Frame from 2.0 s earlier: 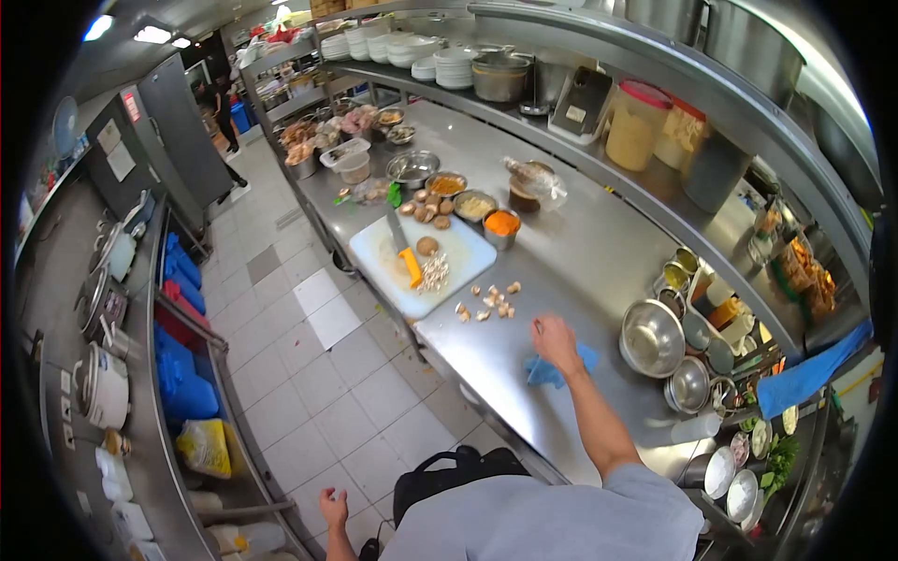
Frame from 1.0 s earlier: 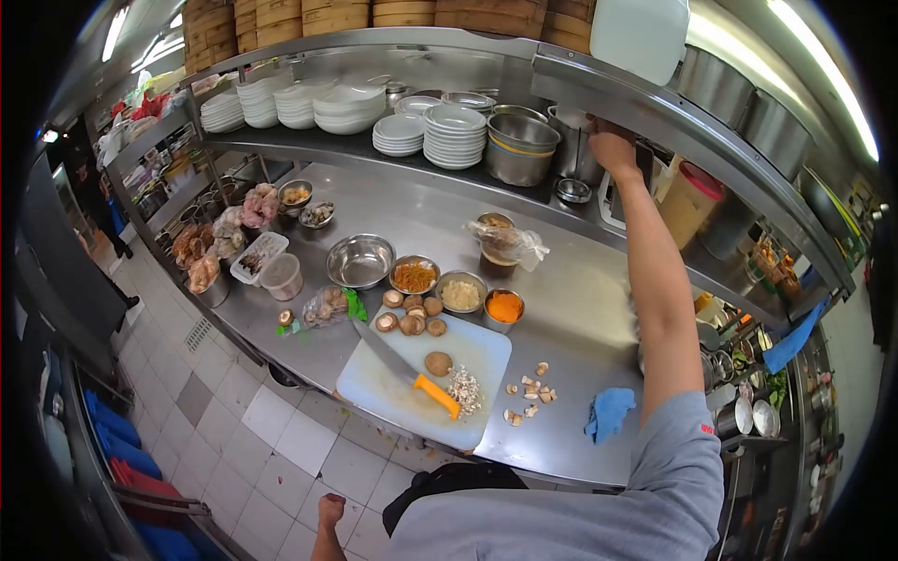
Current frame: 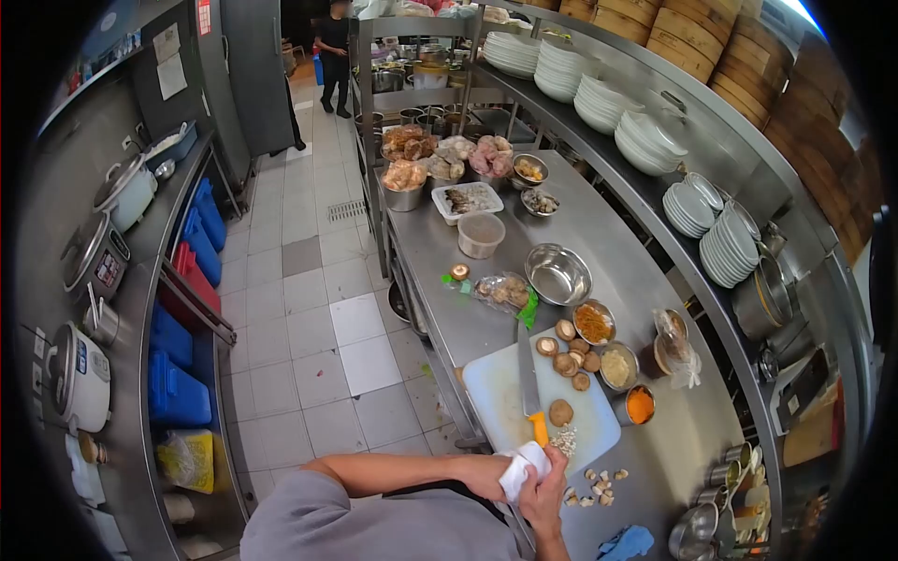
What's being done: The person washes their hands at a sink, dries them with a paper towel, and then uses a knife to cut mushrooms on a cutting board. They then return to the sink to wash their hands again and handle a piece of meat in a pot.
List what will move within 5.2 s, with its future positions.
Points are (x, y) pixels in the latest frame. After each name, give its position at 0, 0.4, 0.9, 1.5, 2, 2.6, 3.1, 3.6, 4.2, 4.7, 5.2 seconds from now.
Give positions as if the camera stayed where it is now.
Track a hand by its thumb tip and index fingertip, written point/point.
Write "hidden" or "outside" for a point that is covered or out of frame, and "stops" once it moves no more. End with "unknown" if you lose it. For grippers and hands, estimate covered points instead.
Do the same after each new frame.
white paper towel: (525, 470) (565, 500) outside hidden hidden hidden hidden hidden hidden hidden hidden
left hand: (511, 500)/(524, 492) (574, 533)/(547, 529) outside unknown
right hand: (533, 469)/(535, 467) (573, 507)/(573, 509) outside unknown

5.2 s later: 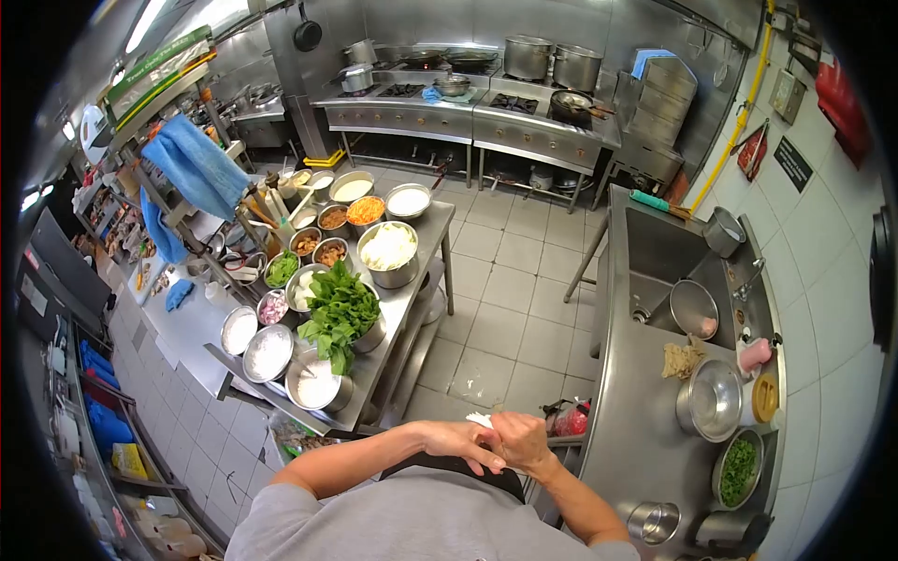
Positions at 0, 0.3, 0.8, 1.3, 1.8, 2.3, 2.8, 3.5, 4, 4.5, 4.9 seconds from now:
white paper towel: (480, 421) (505, 375) (533, 284) (514, 238) (509, 180) (507, 130) (479, 147) (447, 271) (392, 472) outside outside
left hand: (501, 465)/(502, 465) (525, 423)/(531, 406) (544, 316)/(547, 321) (515, 215)/(537, 239) (503, 165)/(526, 183) (513, 125)/(523, 133) (476, 147)/(480, 151) (431, 280)/(440, 274) (380, 484)/(389, 470) outside outside
right hand: (481, 429)/(502, 432) (516, 370)/(518, 378) (540, 282)/(542, 280) (516, 222)/(523, 228) (509, 175)/(516, 180) (516, 135)/(518, 133) (487, 147)/(475, 139) (463, 268)/(427, 262) (400, 462)/(377, 477) outside (310, 473)/(314, 467)

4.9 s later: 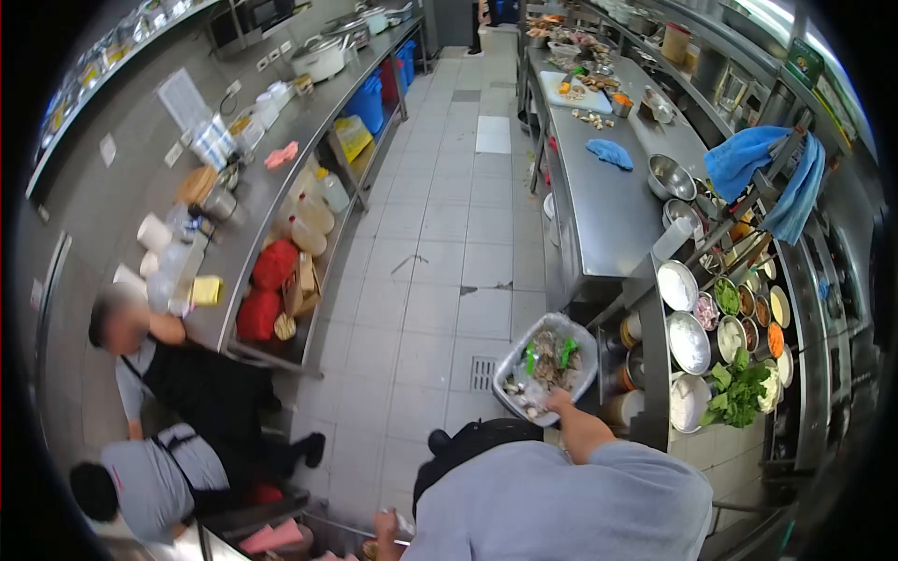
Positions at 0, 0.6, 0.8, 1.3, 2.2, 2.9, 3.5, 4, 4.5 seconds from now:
white paper towel: (403, 523) (338, 326) (355, 288) (390, 217) (470, 85) (520, 60) (518, 71) (495, 79) (494, 79)
knife with orange handle: (567, 83) (567, 83) (567, 83) (567, 83) (567, 83) (564, 79) (561, 90) (591, 129) (591, 129)
blue cloth: (609, 153) (609, 153) (609, 153) (609, 153) (609, 153) (609, 153) (609, 153) (612, 141) (604, 129)
left hand: (394, 508)/(390, 514) (349, 327)/(339, 339) (357, 313)/(344, 323) (399, 206)/(391, 215) (472, 87)/(466, 89) (521, 60)/(516, 62) (518, 73)/(512, 72) (505, 81)/(498, 79) (503, 80)/(494, 76)
right hand: (546, 401)/(551, 400) (505, 366)/(507, 375) (504, 275)/(509, 276) (570, 136)/(580, 130) (556, 77)/(561, 73) (555, 74)/(561, 74) (550, 83)/(559, 85) (590, 125)/(599, 125) (593, 124)/(600, 124)

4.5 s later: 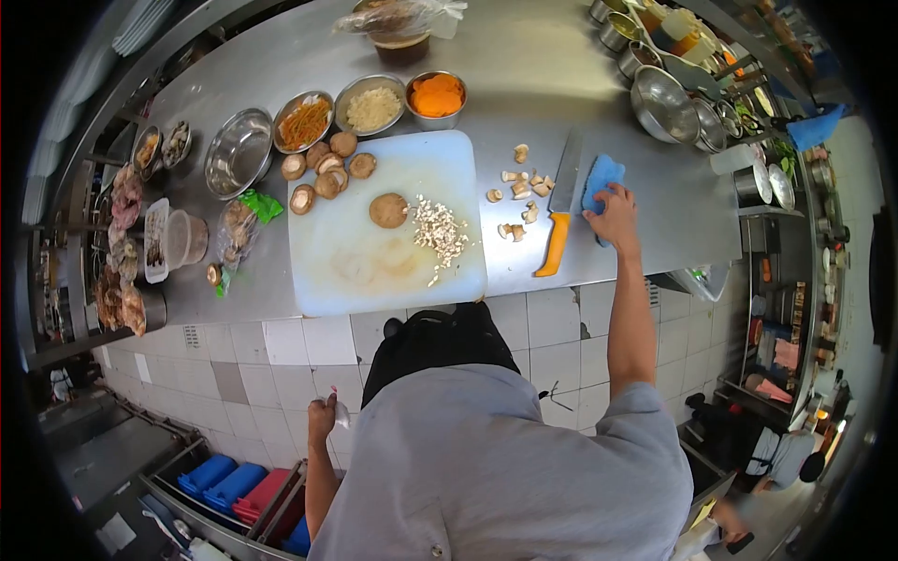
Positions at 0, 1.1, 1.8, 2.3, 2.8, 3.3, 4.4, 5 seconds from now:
white paper towel: (341, 414) (342, 422) (344, 419) (346, 422) (322, 373) (341, 356) (264, 353) (271, 352)
large brown mushroom cap: (389, 209) (389, 209) (358, 245) (379, 217) stops
left hand: (334, 394)/(329, 414) (331, 406)/(333, 420) (335, 402)/(335, 413) (337, 402)/(338, 415) (300, 357)/(314, 364) (329, 352)/(361, 349) (257, 364)/(278, 350) (271, 351)/(277, 334)
right hand: (597, 208)/(601, 193) (371, 270)/(365, 232) (345, 270)/(351, 244) (370, 236)/(374, 208) (353, 354)/(343, 337) (332, 362)/(318, 349) (267, 350)/(264, 340) (265, 353)/(274, 343)

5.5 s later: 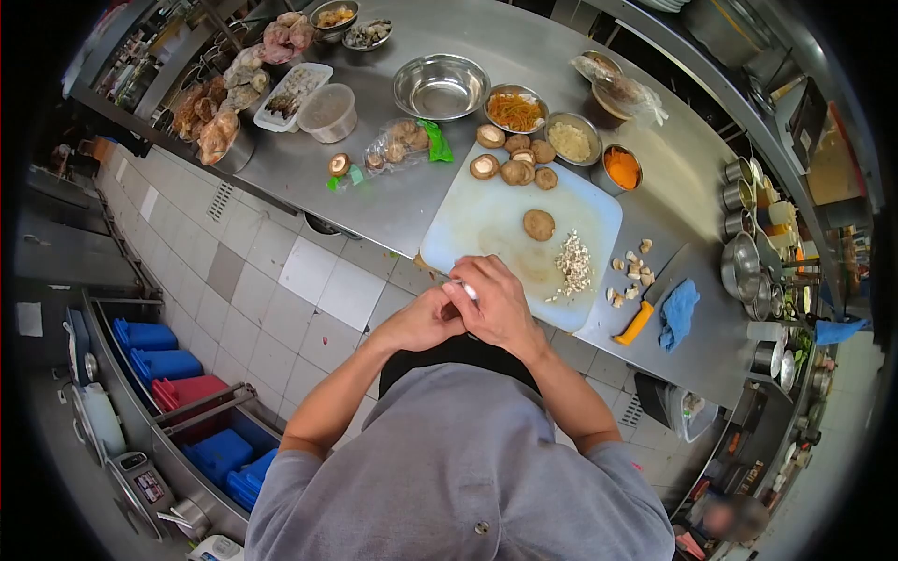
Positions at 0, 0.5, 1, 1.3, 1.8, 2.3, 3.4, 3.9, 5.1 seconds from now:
white paper towel: (467, 290) (481, 285) (471, 281) (465, 279) (446, 301) hidden hidden hidden hidden
left hand: (474, 325)/(476, 317) (476, 341)/(489, 315) (478, 348)/(478, 334) (459, 331)/(475, 289) (451, 338)/(451, 322) (463, 403)/(486, 385) (643, 516)/(639, 510) (705, 513)/(698, 508) (778, 470)/(771, 471)
right hand: (454, 287)/(462, 278) (487, 276)/(484, 274) (464, 289)/(475, 297) (467, 264)/(455, 260) (442, 277)/(455, 285) (473, 373)/(487, 369) (647, 500)/(648, 501) (703, 502)/(703, 500) (775, 465)/(774, 465)

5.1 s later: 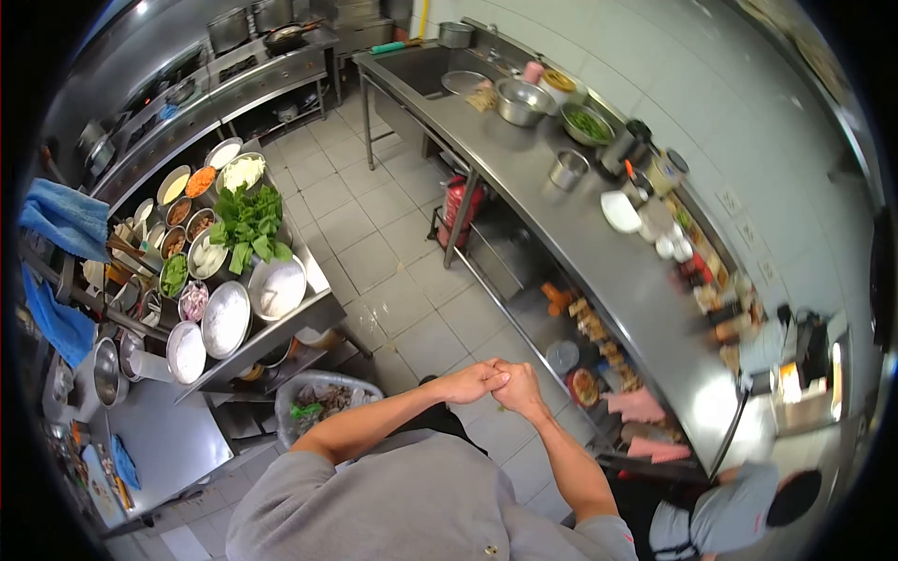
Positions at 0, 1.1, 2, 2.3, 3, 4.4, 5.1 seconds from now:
white paper towel: hidden (352, 105) (314, 63) (313, 48) (313, 38) hidden (345, 32)
left hand: (508, 378)/(502, 390) (315, 123)/(310, 100) (297, 73)/(297, 65) (298, 58)/(299, 52) (307, 43)/(309, 45) (328, 28)/(326, 29) (335, 35)/(339, 36)
right hand: (494, 375)/(494, 373) (350, 97)/(347, 104) (311, 60)/(313, 63) (308, 49)/(312, 50) (312, 36)/(313, 38) (329, 27)/(332, 35) (349, 28)/(345, 30)

